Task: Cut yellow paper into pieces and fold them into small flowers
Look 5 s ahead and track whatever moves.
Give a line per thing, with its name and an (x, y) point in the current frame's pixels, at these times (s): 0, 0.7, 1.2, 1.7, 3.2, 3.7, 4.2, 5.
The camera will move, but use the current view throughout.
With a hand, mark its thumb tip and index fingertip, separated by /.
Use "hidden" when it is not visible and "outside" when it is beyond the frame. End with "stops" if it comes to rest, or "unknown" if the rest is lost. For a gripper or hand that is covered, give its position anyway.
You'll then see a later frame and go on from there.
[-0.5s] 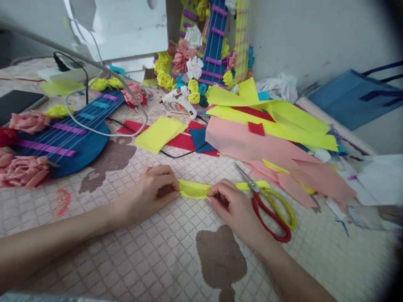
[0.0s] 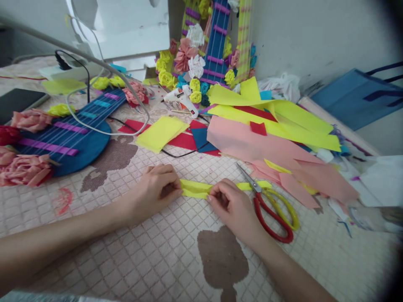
left hand: (178, 189)/(178, 192) (177, 189)/(178, 191) (178, 189)/(177, 192) (177, 189)/(177, 193) (177, 188)/(182, 191) (175, 187)/(182, 184) (181, 195)/(184, 188) (181, 191)/(182, 189)
right hand: (213, 197)/(214, 200) (212, 196)/(213, 201) (211, 196)/(212, 200) (211, 195)/(213, 200) (210, 195)/(207, 197) (211, 196)/(208, 187) (209, 198)/(204, 193) (208, 195)/(205, 196)

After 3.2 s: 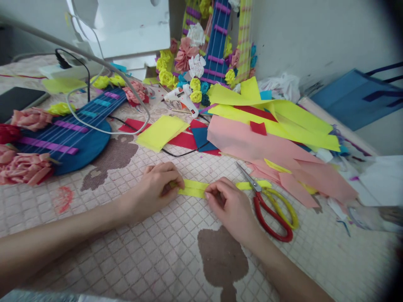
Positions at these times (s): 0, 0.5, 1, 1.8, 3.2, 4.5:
yellow paper folded into a strip: (194, 188) (194, 188) (193, 189) (194, 186) (194, 183) (199, 181)
left hand: (178, 187)/(182, 189) (175, 186)/(183, 183) (181, 194)/(184, 186) (181, 190)/(182, 188) (179, 178)/(181, 176) (197, 182)/(191, 185)
right hand: (210, 194)/(207, 196) (212, 195)/(208, 186) (209, 197)/(204, 192) (209, 194)/(205, 195) (213, 185)/(212, 187) (216, 182)/(211, 188)

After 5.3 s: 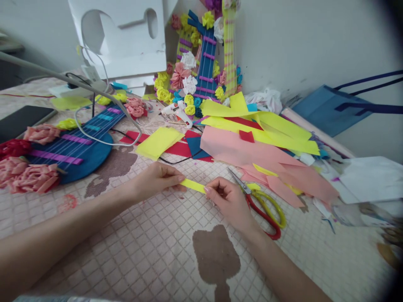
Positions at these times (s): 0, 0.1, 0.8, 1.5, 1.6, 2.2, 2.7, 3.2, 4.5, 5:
yellow paper folded into a strip: (192, 185) (191, 184) (194, 186) (249, 175) (256, 180) (248, 184) (243, 188) (239, 188) stops
small yellow paper rectangle: (160, 143) (160, 143) (160, 143) (160, 143) (160, 143) (160, 143) (160, 143) (160, 140) (194, 182) (195, 188)
red and yellow scissors: (255, 200) (255, 200) (255, 200) (255, 200) (254, 201) (278, 200) (253, 201) stops
left hand: (187, 180)/(186, 188) (185, 176)/(186, 187) (185, 180)/(180, 184) (234, 177)/(231, 181) (238, 181)/(236, 185) (227, 186)/(230, 185) (228, 187)/(230, 184) (175, 165)/(176, 163) (184, 195)/(191, 195) (180, 196)/(188, 198)
right hand: (206, 188)/(208, 195) (206, 188)/(208, 195) (212, 189)/(212, 193) (261, 209)/(267, 201) (259, 211)/(265, 204) (279, 211)/(290, 207) (259, 213)/(265, 208) (218, 196)/(218, 195) (205, 198)/(201, 201) (207, 204)/(201, 205)

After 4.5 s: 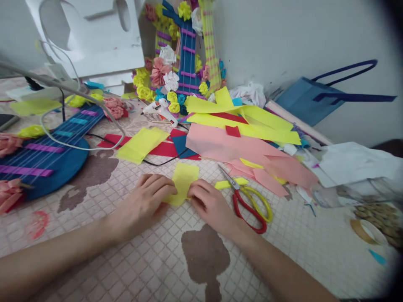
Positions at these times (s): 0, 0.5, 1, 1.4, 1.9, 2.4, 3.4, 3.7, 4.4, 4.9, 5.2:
left hand: (170, 197)/(177, 197) (167, 199)/(175, 200) (169, 198)/(175, 200) (174, 194)/(173, 199) (174, 194)/(175, 196) (174, 193)/(174, 195) (173, 194)/(173, 196) (173, 194)/(174, 195) (175, 194)/(177, 194) (175, 199)/(176, 196) (176, 211)/(176, 196)
right hand: (192, 198)/(188, 202) (195, 204)/(188, 206) (193, 203)/(191, 207) (191, 200)/(189, 203) (189, 198)/(188, 200) (189, 197)/(187, 200) (188, 196)/(187, 198) (189, 196)/(187, 199) (188, 195)/(185, 199) (188, 200)/(185, 199) (185, 208)/(184, 198)

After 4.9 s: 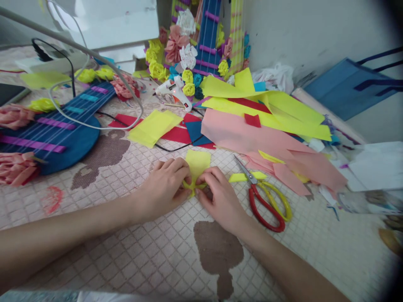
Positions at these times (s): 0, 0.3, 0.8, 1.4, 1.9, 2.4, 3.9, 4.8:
left hand: (187, 188)/(188, 184) (187, 199)/(188, 185) (182, 179)/(185, 180) (191, 190)/(192, 188) (190, 191)/(192, 182) (185, 177)/(185, 174) (190, 192)/(192, 195) (181, 174)/(185, 171)
right hand: (201, 190)/(198, 188) (198, 197)/(197, 187) (194, 190)/(196, 187) (200, 192)/(198, 186) (212, 185)/(206, 182) (208, 187)/(204, 182) (209, 187)/(202, 179) (204, 184)/(199, 181)

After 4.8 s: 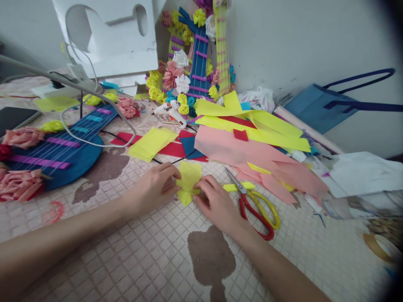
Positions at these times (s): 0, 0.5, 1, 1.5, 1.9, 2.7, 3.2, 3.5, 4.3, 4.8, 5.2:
small yellow paper rectangle: (188, 182) (186, 185) (186, 195) (187, 197) (188, 197) (189, 193) (188, 192) (184, 193) (186, 193) (186, 191) (186, 189)
left hand: (177, 186)/(180, 183) (177, 184)/(185, 175) (188, 205)/(190, 180) (184, 198)/(189, 181) (178, 202)/(190, 186) (180, 198)/(188, 199) (184, 201)/(189, 200) (179, 195)/(178, 201) (175, 199)/(177, 204) (178, 203)/(178, 210) (178, 198)/(179, 204)
right hand: (197, 196)/(193, 192) (199, 193)/(190, 182) (206, 193)/(193, 180) (203, 195)/(194, 184) (205, 195)/(194, 186) (202, 204)/(192, 193) (198, 202)/(191, 202) (201, 200)/(195, 204) (199, 206)/(194, 208) (198, 206)/(194, 209) (194, 204)/(191, 205)

